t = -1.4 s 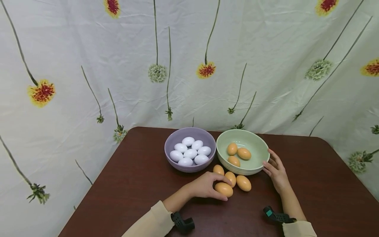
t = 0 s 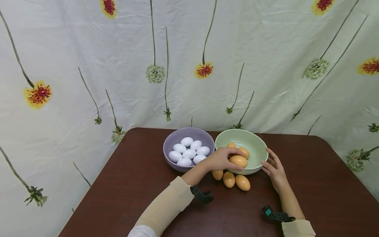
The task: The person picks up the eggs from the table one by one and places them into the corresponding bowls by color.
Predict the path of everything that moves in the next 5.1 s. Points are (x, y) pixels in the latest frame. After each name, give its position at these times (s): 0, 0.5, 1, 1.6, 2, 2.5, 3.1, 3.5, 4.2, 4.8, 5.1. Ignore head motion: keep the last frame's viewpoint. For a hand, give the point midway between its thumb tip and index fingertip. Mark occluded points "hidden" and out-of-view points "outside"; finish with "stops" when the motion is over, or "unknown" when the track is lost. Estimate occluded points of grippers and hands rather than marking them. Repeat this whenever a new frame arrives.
brown egg: (238, 161) (241, 156) stops
left hand: (236, 162) (240, 156) (241, 156) (240, 156) (238, 158) (236, 159) (238, 156) (240, 150) (235, 148) (229, 154) (227, 157)

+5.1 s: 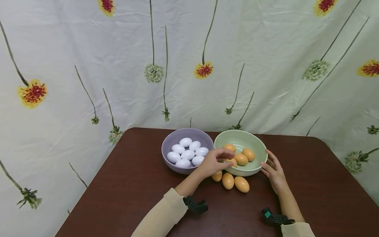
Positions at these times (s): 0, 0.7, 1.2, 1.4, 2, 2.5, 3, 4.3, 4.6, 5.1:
brown egg: (217, 175) (217, 175) (217, 175) (217, 174) (217, 174) (217, 174) (217, 175) (220, 165) (222, 160) (229, 155)
left hand: (226, 158) (216, 169) (213, 173) (212, 173) (213, 175) (213, 174) (213, 176) (217, 165) (219, 160) (226, 155)

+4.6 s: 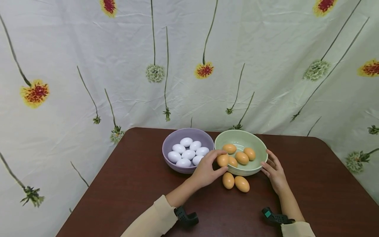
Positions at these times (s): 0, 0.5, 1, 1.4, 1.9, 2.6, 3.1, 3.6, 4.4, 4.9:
brown egg: (223, 160) (229, 155) (235, 151) (236, 149) (236, 153) (237, 156) (236, 156) (234, 155) (231, 153) (231, 153)
left hand: (220, 160) (226, 155) (231, 151) (232, 148) (231, 152) (232, 154) (230, 156) (232, 151) (226, 147) (223, 158)

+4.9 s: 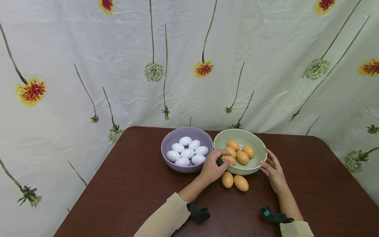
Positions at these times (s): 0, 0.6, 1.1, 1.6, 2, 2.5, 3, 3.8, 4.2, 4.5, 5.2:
brown egg: (227, 180) (227, 180) (227, 180) (227, 181) (227, 181) (227, 181) (229, 181) (237, 176) (240, 172) (241, 164) (242, 157)
left hand: (223, 158) (224, 172) (224, 180) (223, 181) (223, 182) (223, 183) (225, 183) (234, 178) (236, 173) (237, 165) (240, 157)

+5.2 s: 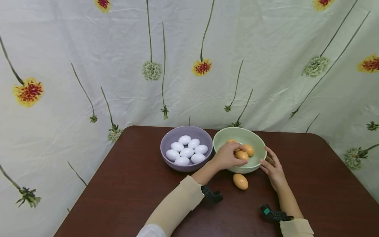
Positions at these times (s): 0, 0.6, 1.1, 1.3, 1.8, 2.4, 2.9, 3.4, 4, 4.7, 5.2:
left hand: (239, 156) (238, 158) (237, 161) (237, 161) (237, 161) (237, 162) (237, 150) (232, 145) (236, 158) (237, 175) (239, 179)

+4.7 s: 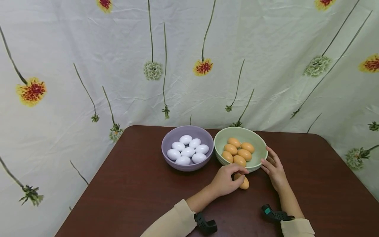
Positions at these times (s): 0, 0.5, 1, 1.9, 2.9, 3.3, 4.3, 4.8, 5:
brown egg: (242, 182) (243, 182) (243, 188) (242, 188) (242, 185) (246, 184) (241, 160) (239, 153) (239, 152)
left hand: (238, 174) (240, 179) (240, 185) (240, 189) (240, 186) (244, 186) (239, 162) (237, 154) (236, 153)

